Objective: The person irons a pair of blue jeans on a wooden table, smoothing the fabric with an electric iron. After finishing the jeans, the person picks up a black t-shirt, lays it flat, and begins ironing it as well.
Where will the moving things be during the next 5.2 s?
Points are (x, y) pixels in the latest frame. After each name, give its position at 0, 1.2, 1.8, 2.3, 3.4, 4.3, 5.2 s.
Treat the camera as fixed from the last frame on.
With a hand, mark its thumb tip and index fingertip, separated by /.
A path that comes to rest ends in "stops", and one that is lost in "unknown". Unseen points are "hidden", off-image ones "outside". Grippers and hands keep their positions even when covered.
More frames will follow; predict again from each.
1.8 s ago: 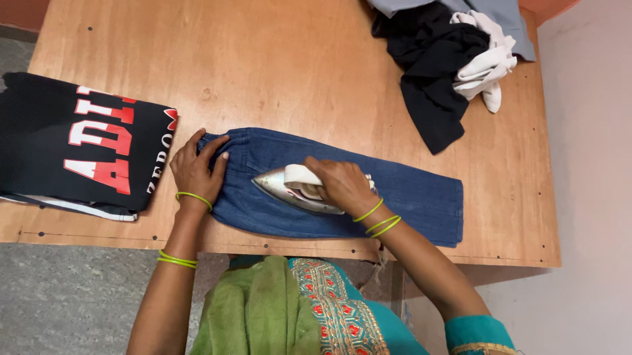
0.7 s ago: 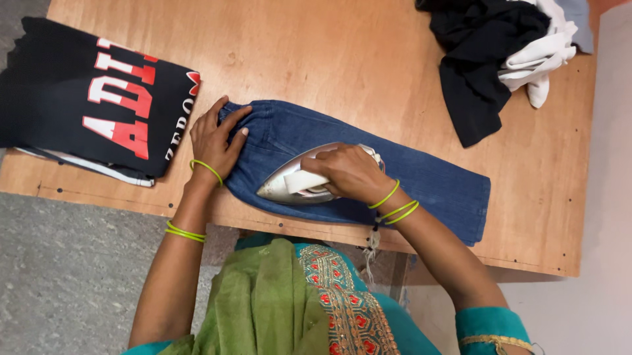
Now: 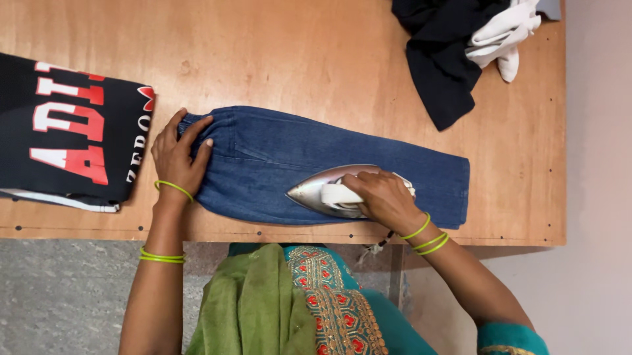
white and silver electric iron: (348, 192) (411, 170) (429, 170) (408, 171) (337, 139) (332, 150) (331, 167)
left hand: (210, 142)/(207, 118) (329, 163)/(320, 128) (329, 162)/(322, 127) (324, 158)/(316, 122) (274, 114)/(264, 113) (245, 109)/(239, 98) (209, 112)/(205, 103)
right hand: (356, 192)/(352, 184) (415, 158)/(428, 151) (442, 161)/(453, 148) (413, 167)/(417, 150) (331, 127)/(345, 113) (332, 140)/(337, 124) (339, 162)/(336, 144)

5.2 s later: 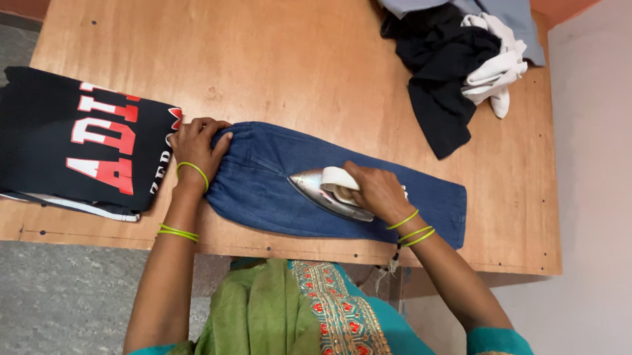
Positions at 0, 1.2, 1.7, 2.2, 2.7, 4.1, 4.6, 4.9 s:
white and silver electric iron: (342, 192) (334, 220) (296, 219) (380, 217) (375, 203) (450, 216) (453, 238) (475, 233)
left hand: (230, 137)/(226, 129) (229, 135)/(223, 126) (226, 134)/(221, 127) (231, 134)/(226, 124) (329, 180)/(328, 149) (332, 186)/(329, 156) stops
right hand: (349, 188)/(347, 170) (341, 223)/(338, 211) (300, 220)/(296, 207) (388, 211)/(395, 199) (380, 197)/(386, 164) (458, 204)/(472, 177) (459, 230)/(471, 201) (480, 225)/(496, 199)

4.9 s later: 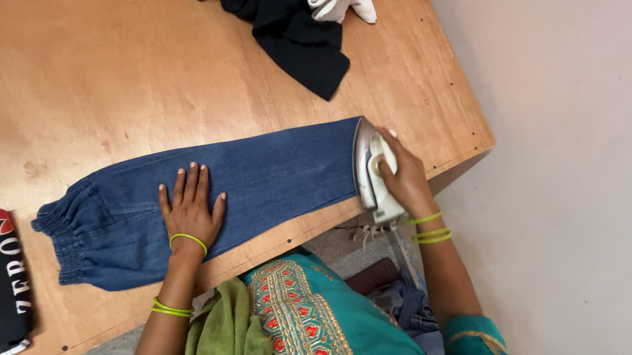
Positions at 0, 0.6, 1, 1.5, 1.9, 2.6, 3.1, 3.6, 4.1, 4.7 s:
white and silver electric iron: (377, 171) (368, 174) (355, 184) (353, 187) (342, 179) (330, 181) (232, 182) (242, 208) (229, 212) (190, 203)
left hand: (222, 195)/(202, 166) (218, 195)/(199, 167) (218, 196)/(198, 168) (216, 196)/(198, 168) (214, 196)/(195, 168) (150, 199)/(102, 184) (151, 199)/(102, 182) (151, 201)/(101, 184) (146, 201)/(108, 183) (131, 203)/(108, 184)
right hand: (379, 160)/(381, 127) (367, 160)/(370, 129) (351, 168)/(348, 133) (352, 179)/(351, 147) (345, 170)/(338, 134) (327, 169)/(321, 137) (223, 172)/(198, 136) (238, 202)/(211, 172) (225, 207)/(198, 179) (177, 194)/(137, 166)

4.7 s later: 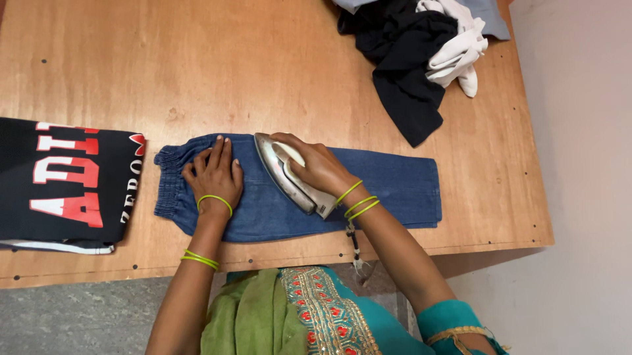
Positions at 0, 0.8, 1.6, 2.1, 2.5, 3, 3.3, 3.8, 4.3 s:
white and silver electric iron: (294, 176) (331, 180) (401, 199) (417, 215) (330, 214) (252, 181) (273, 184) (278, 199) (234, 189)
left hand: (235, 162)/(226, 141) (230, 159)/(225, 141) (230, 157)/(226, 139) (229, 156)/(224, 136) (206, 170)/(191, 143) (201, 170)/(185, 145) (201, 171)/(186, 145) (201, 168)/(184, 143) (188, 166)/(165, 139)
right hand: (289, 164)/(270, 132) (332, 168)/(326, 136) (410, 184)/(413, 157) (422, 204)/(426, 178) (328, 212)/(317, 177) (250, 169)/(229, 137) (273, 171)/(255, 139) (274, 188)/(262, 154) (231, 181)/(215, 141)

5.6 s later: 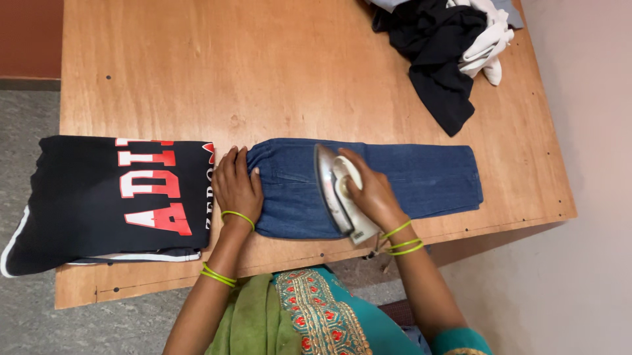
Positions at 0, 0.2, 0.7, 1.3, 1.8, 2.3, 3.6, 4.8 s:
white and silver electric iron: (343, 192) (367, 180) (426, 182) (449, 200) (427, 186) (461, 183) (423, 214) (340, 192)
left hand: (255, 170)/(242, 149) (256, 169)/(243, 149) (259, 169)/(246, 148) (260, 169)/(248, 147) (262, 171)/(244, 148) (254, 175)/(227, 161) (256, 175)/(224, 165) (253, 178)/(221, 168)
right hand: (343, 179)/(341, 146) (371, 165)/(371, 136) (434, 167)/(441, 139) (459, 183)/(471, 157) (433, 175)/(435, 149) (469, 169)/(473, 144) (420, 215)/(406, 198) (336, 185)/(339, 173)

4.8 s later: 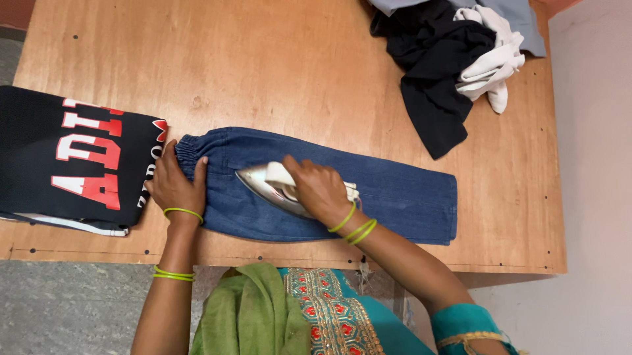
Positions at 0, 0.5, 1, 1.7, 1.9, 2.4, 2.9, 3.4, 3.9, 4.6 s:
white and silver electric iron: (290, 188) (309, 206) (325, 179) (315, 189) (298, 178) (339, 216) (295, 216) (393, 203) (401, 200) (430, 195)
left hand: (205, 158)/(171, 141) (205, 156)/(169, 139) (206, 137)/(194, 132) (206, 135)/(198, 131) (205, 135)/(198, 131) (205, 135)/(198, 131) (204, 132)/(197, 131) (203, 130)/(196, 130) (333, 182)/(334, 151) (320, 168)/(312, 135)
right hand: (288, 180)/(293, 168) (300, 202)/(308, 185) (324, 166)/(332, 153) (305, 184)/(320, 167) (294, 166)/(301, 150) (346, 220)/(333, 211) (300, 216)/(294, 209) (393, 190)/(409, 184) (401, 187)/(414, 161) (441, 177)/(447, 158)

